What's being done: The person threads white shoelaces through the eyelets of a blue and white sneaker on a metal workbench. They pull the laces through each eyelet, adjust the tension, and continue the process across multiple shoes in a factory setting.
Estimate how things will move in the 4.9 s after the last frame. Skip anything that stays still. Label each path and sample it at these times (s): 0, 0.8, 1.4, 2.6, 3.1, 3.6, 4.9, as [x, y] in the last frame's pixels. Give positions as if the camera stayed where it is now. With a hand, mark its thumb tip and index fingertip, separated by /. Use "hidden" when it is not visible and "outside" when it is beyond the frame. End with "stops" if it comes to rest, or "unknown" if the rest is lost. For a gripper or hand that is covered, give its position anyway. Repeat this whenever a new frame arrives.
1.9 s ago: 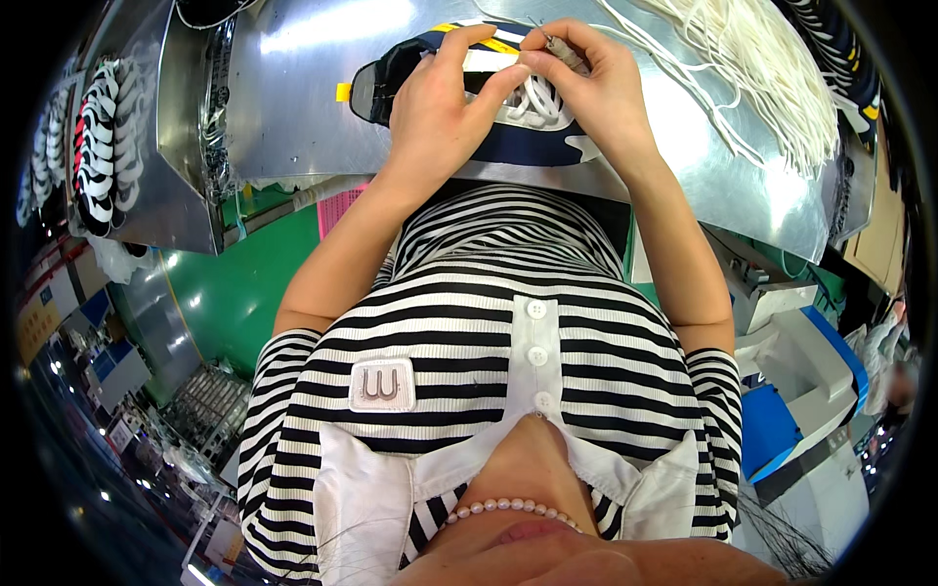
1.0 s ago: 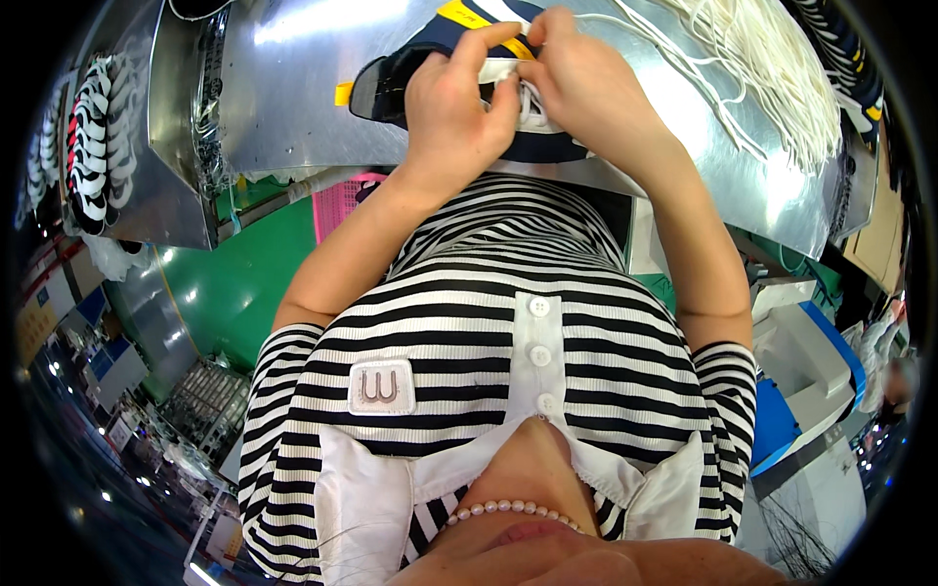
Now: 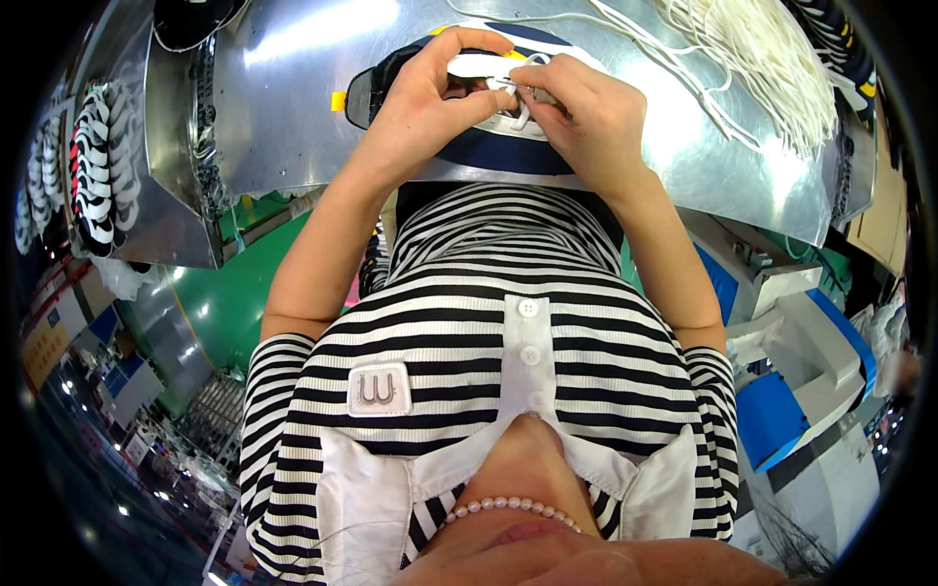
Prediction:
navy and white sneaker upper: [487, 100] [488, 90] [485, 93] [481, 81] [507, 96] [513, 109] [492, 109]
white shoelace: [516, 91] [527, 103] [519, 79] [521, 77] [532, 80] [557, 112] [543, 106]
small lacing hook tool: [536, 91] [569, 149] [551, 108] [526, 124] [583, 106] [642, 90] [614, 93]
left hand: [505, 95]/[507, 51] [481, 126]/[478, 93] [498, 121]/[487, 92] [491, 136]/[504, 110] [505, 134]/[508, 111] [506, 139]/[518, 121] [486, 116]/[509, 99]
right hand: [526, 98]/[516, 77] [531, 145]/[532, 138] [521, 111]/[533, 94] [520, 130]/[540, 119] [513, 125]/[536, 109] [597, 82]/[605, 73] [587, 94]/[596, 90]

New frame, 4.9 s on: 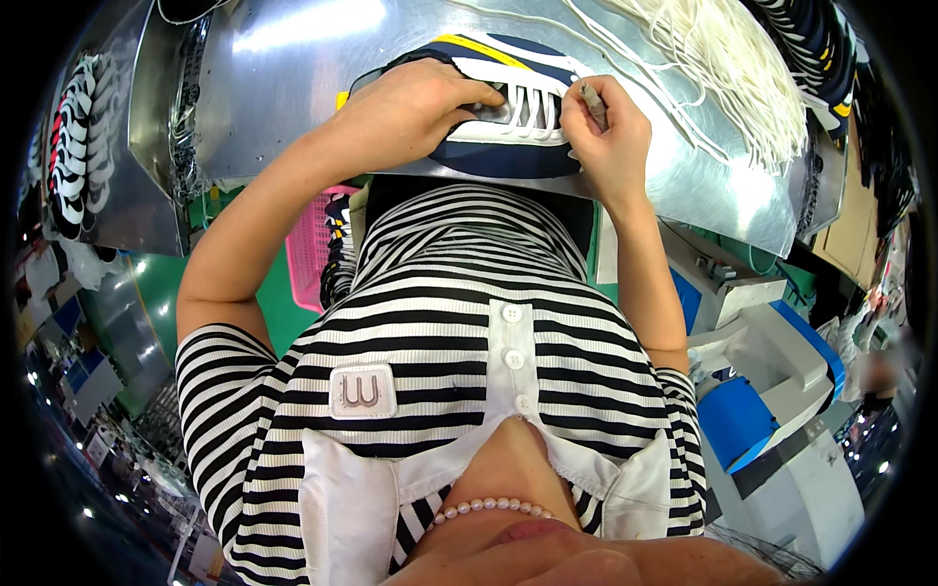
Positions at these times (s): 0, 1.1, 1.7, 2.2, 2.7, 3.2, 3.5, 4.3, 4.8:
navy and white sneaker upper: [476, 105] [182, 32] outside stops
navy and white sneaker upper: hidden outside outside outside [422, 69] [449, 41] [482, 48] [464, 62] [480, 57]
white shoelace: [525, 107] [182, 39] outside stops
white shoelace: hidden outside [600, 66] [543, 170] [492, 185] [511, 106] [544, 125] [540, 157] [531, 142]
small lacing hook tool: [592, 101] [554, 1] [628, 67] [704, 171] [623, 87] [551, 35] [615, 59] [577, 99] [584, 104]
left hand: [468, 114]/[491, 100] outside outside outside [382, 81]/[374, 53] [481, 23]/[503, 46] [534, 45]/[560, 56] [531, 84]/[535, 67] [528, 89]/[532, 70]
right hand: [567, 100]/[575, 97] [552, 3]/outside [729, 123]/[721, 81] [683, 158]/[681, 160] [526, 73]/[525, 67] [525, 29]/[538, 10] [578, 40]/[596, 23] [537, 92]/[572, 76] [559, 109]/[574, 99]

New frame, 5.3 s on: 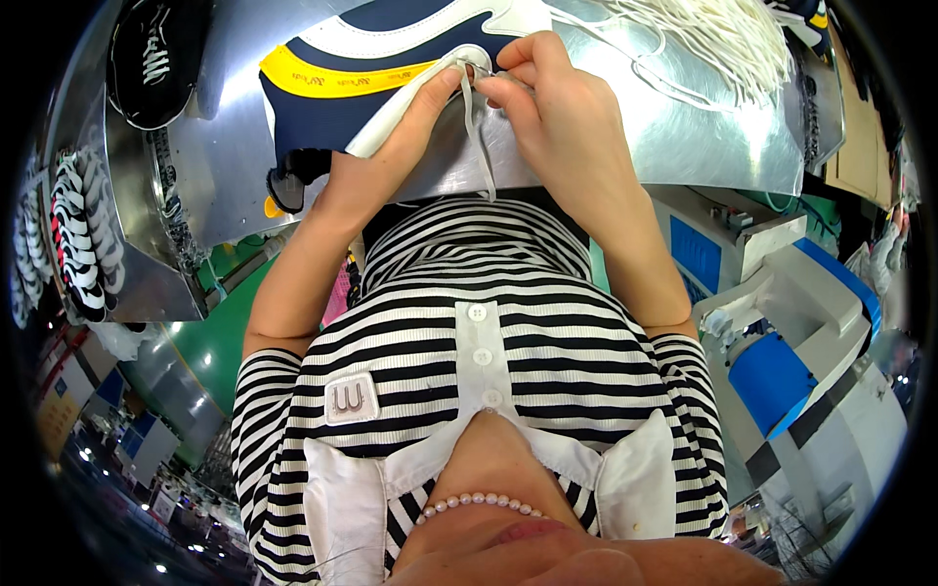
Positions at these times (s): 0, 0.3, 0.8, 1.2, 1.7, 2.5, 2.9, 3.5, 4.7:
navy and white sneaker upper: [393, 85] [371, 112] [365, 163] [359, 137] [385, 74] [380, 105] [386, 111] [390, 115] [377, 108]
white shoelace: [473, 132] [464, 137] [465, 151] [460, 145] [462, 123] [474, 80] [447, 117] [452, 108] [417, 175]
small lacing hook tool: [501, 76] hidden hidden hidden [559, 7] [575, 186] [491, 34] [468, 127] [542, 80]
left hand: [453, 91]/[452, 73] [427, 108]/[430, 86] [433, 138]/[427, 110] [420, 115]/[429, 96] [406, 112]/[404, 80] [378, 112]/[373, 89] [436, 111]/[424, 91] [427, 104]/[412, 100] [422, 126]/[412, 138]
right hand: [484, 86]/[509, 66] [472, 94]/[491, 70] [479, 107]/[496, 83] [480, 99]/[499, 67] [508, 7]/[516, 4] [534, 193]/[528, 184] [441, 51]/[441, 40] [467, 136]/[476, 127] [479, 98]/[517, 57]

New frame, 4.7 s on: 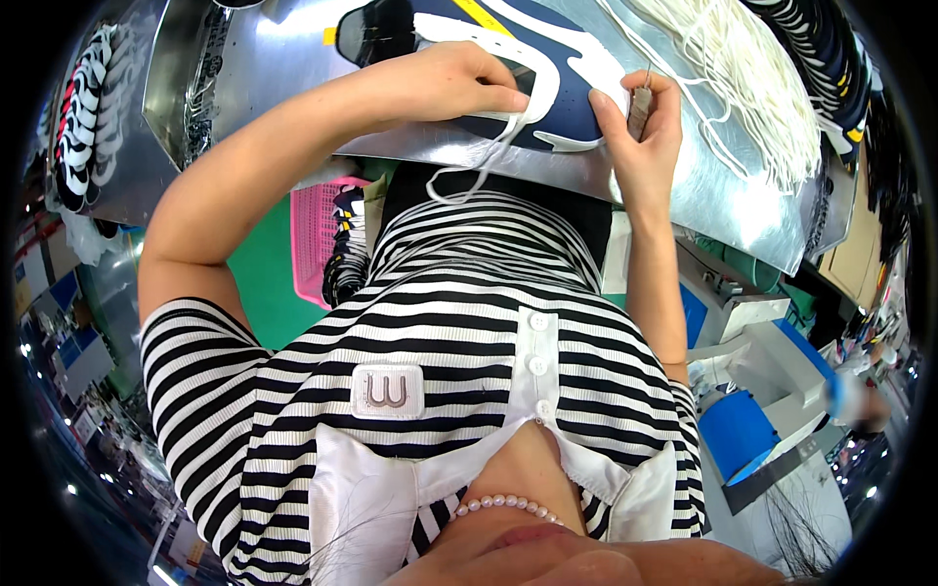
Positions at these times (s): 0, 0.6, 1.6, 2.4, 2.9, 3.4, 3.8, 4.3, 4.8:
navy and white sneaker upper: [491, 70] [498, 72] [541, 63] [505, 69] [502, 70] [499, 72] [497, 75] [509, 88] [520, 96]
white shoelace: [495, 149] [519, 128] [575, 99] [558, 114] [563, 117] [526, 122] [558, 111] [547, 128] [569, 120]
small lacing hook tool: [639, 108] [631, 103] [681, 115] [586, 82] [601, 100] hidden hidden hidden [590, 45]
left hand: [519, 105]/[496, 114] [500, 64]/[499, 59] [576, 19]/[577, 10] [553, 64]/[524, 76] [540, 75]/[522, 64] [504, 65]/[502, 82] [502, 49]/[494, 68] [528, 97]/[525, 99] [549, 91]/[538, 75]
right hand: [581, 101]/[623, 81] [585, 92]/[609, 83] [642, 100]/[652, 82] [547, 85]/[580, 50] [585, 96]/[591, 87] [535, 75]/[535, 81] [589, 52]/[599, 48] [569, 54]/[569, 41] [594, 40]/[586, 38]

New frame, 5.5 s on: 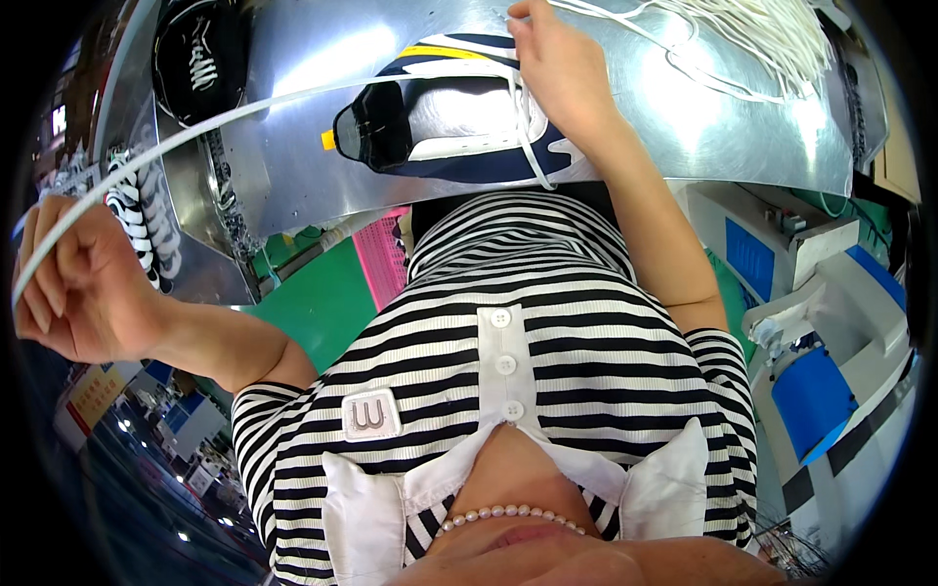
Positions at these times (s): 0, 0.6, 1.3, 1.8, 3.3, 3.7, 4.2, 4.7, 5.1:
navy and white sneaker upper: [462, 110] [461, 120] [463, 108] [461, 108] [448, 133] [453, 131] [454, 127] [458, 107] [453, 81]
white shoelace: [381, 81] [512, 119] [510, 96] [506, 98] [498, 130] [497, 133] [493, 131] [505, 102] [509, 80]
small lacing hook tool: [535, 34] [562, 42] [523, 143] [514, 133] [495, 72] [518, 108] [512, 96] [589, 88] [578, 94]
right hand: [512, 31]/[521, 23] [536, 48]/[537, 25] [521, 148]/[531, 127] [510, 136]/[526, 118] [467, 86]/[467, 71] [496, 117]/[501, 93] [507, 104]/[520, 86] [542, 82]/[560, 77] [534, 191]/[543, 184]

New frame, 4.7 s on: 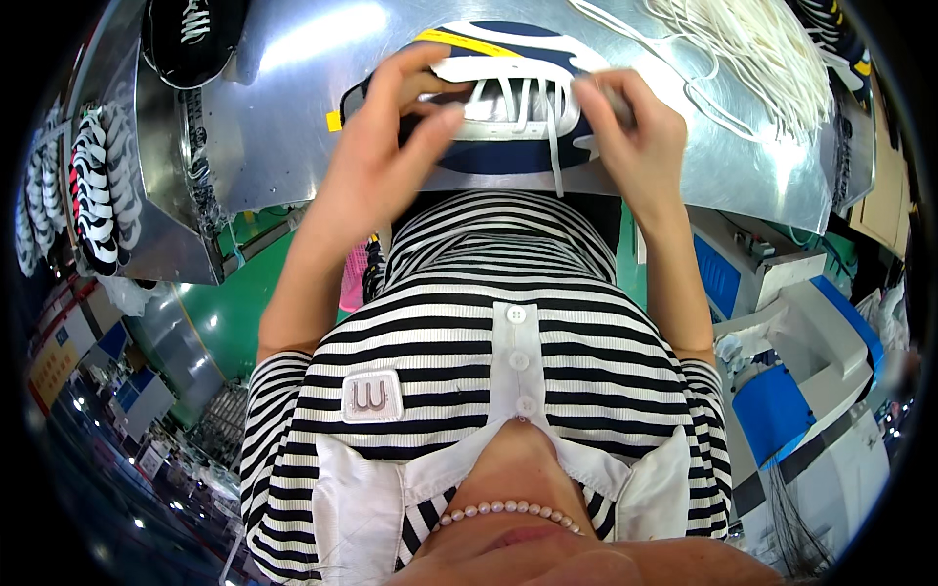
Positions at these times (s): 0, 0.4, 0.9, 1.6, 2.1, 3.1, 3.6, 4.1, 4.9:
navy and white sneaker upper: [484, 100] [481, 71] [495, 43] [469, 66] [474, 66] [462, 83] [461, 87] [492, 100] [473, 100]
white shoelace: [528, 103] [539, 82] [566, 58] [532, 55] [543, 55] [512, 91] [496, 114] [565, 104] [529, 113]
small lacing hook tool: [616, 105] [605, 110] [591, 115] [574, 62] [558, 109] [668, 141] [528, 75] [549, 82] [583, 95]
left hand: [460, 123]/[453, 76] [503, 96]/[510, 68] [512, 95]/[524, 62] [506, 100]/[501, 67] [515, 90]/[495, 68] [483, 121]/[482, 110] [480, 120]/[485, 114] [508, 140]/[513, 121] [508, 90]/[479, 45]
right hand: [571, 90]/[587, 89] [543, 196]/[554, 191] [537, 120]/[532, 112] [537, 51]/[545, 43] [551, 114]/[559, 106] [627, 137]/[640, 116] [509, 95]/[501, 72] [820, 25]/[821, 21] [553, 92]/[559, 76]

